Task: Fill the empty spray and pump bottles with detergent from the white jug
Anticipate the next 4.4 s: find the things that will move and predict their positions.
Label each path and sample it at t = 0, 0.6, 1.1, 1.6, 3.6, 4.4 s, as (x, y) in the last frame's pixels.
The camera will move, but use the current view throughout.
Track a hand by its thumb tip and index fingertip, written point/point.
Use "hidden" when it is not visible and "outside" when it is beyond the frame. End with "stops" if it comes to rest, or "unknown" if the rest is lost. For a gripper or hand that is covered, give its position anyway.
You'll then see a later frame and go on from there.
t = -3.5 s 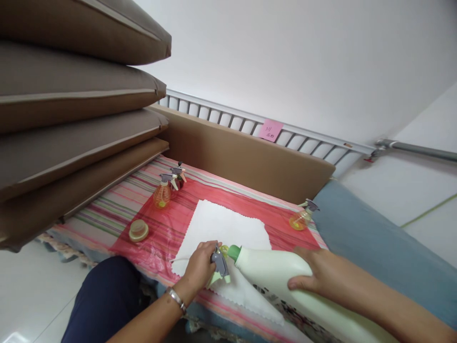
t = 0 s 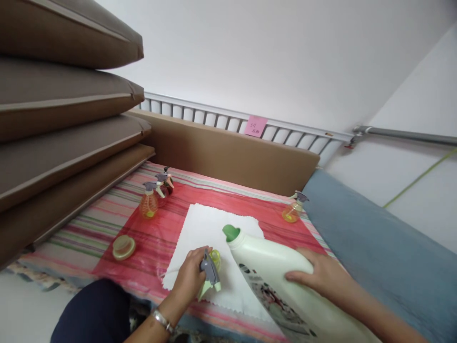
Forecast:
white detergent jug: (289, 289) (269, 212) (269, 210) (277, 214) stops
smooth yellow spray bottle: (213, 268) (213, 266) (213, 264) (212, 268) (210, 265) (213, 295)
grey and green spray head: (210, 272) (207, 272) (206, 271) (204, 267) hidden (194, 239)
right hand: (286, 270)/(287, 263) (275, 214)/(280, 221) (271, 221)/(275, 221) (212, 285)/(221, 253) (207, 285)/(217, 243) (207, 316)/(212, 257)

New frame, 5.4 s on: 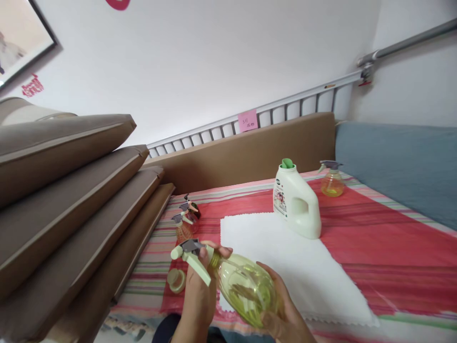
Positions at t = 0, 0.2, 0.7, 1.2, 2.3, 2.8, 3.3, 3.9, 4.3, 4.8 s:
smooth yellow spray bottle: (246, 288) (249, 288) (252, 297) (249, 298) (249, 304) (248, 311) (245, 314) (240, 301) (242, 304) (241, 305)
grey and green spray head: (189, 251) (196, 252) (201, 256) (194, 254) (198, 256) (201, 258) (202, 251) (198, 245) (201, 239) (198, 243)
left hand: (204, 245)/(214, 248) (211, 247)/(219, 251) (218, 251)/(224, 256) (210, 249)/(221, 256) (213, 255)/(225, 263) (212, 257)/(224, 263) (214, 255)/(228, 264) (207, 251)/(219, 258) (210, 251)/(220, 258) (212, 252)/(221, 258)
right hand: (268, 313)/(257, 265) (271, 312)/(261, 266) (270, 320)/(254, 271) (269, 299)/(243, 281) (262, 300)/(244, 276) (262, 285)/(233, 294) (257, 287)/(228, 303) (260, 300)/(232, 297) (257, 287)/(230, 311) (258, 292)/(230, 311)

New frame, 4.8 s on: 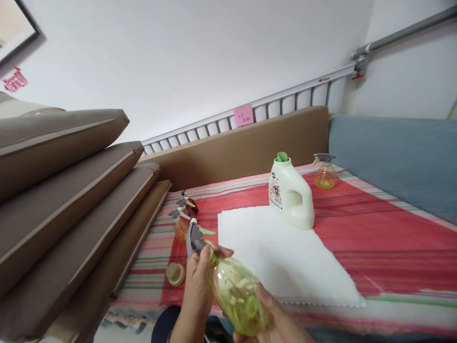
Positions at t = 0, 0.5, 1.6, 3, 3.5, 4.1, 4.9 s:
grey and green spray head: (195, 236) (202, 236) (199, 236) (187, 243) (189, 243) (195, 233) (190, 241)
right hand: (254, 280)/(228, 300) (254, 275)/(228, 300) (254, 277)/(227, 298) (257, 280)/(231, 291) (256, 284)/(235, 307) (254, 282)/(230, 306) (252, 283)/(230, 294)

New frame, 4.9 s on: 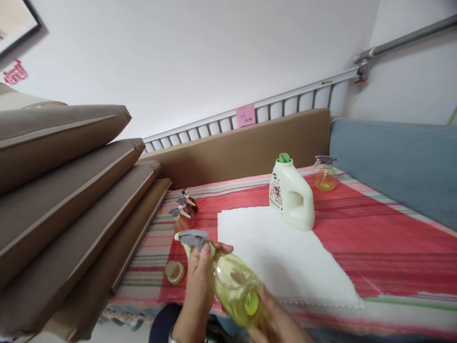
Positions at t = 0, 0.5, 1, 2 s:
smooth yellow spray bottle: (237, 287) (244, 294) (247, 306) (264, 289)
grey and green spray head: (192, 239) (201, 246) (211, 256) (245, 237)
left hand: (211, 242)/(222, 248) (221, 247)/(229, 252) (237, 263)/(242, 267) (284, 321)/(252, 251)
right hand: (254, 282)/(231, 292) (251, 272)/(227, 302) unknown

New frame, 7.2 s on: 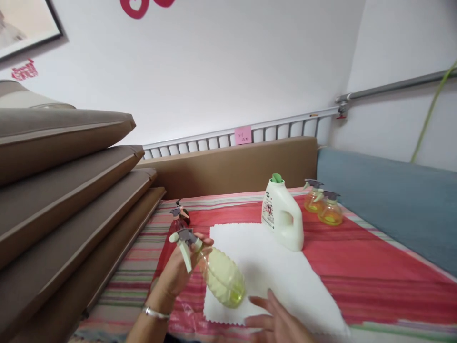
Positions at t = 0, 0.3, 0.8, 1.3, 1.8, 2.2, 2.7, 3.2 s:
ribbed yellow spray bottle: (224, 277) (233, 313) (238, 319) (236, 317) (234, 318) (234, 315) (237, 316) (264, 318)
grey and green spray head: (184, 239) (179, 274) (175, 279) (173, 283) (173, 282) (171, 281) (171, 281) (144, 280)
left hand: (196, 244)/(201, 238) (205, 275)/(213, 270) (205, 269)/(212, 278) (203, 271)/(208, 278) (201, 268)/(207, 279) (198, 265)/(205, 276) (198, 264)/(204, 274) (164, 252)/(170, 258)
right hand: (264, 284)/(242, 299) (252, 294)/(224, 309) outside/(255, 291) (265, 315)/(242, 295) (261, 323)/(239, 303) (265, 319)/(244, 293) (257, 326)/(248, 292) (291, 320)/(274, 304)

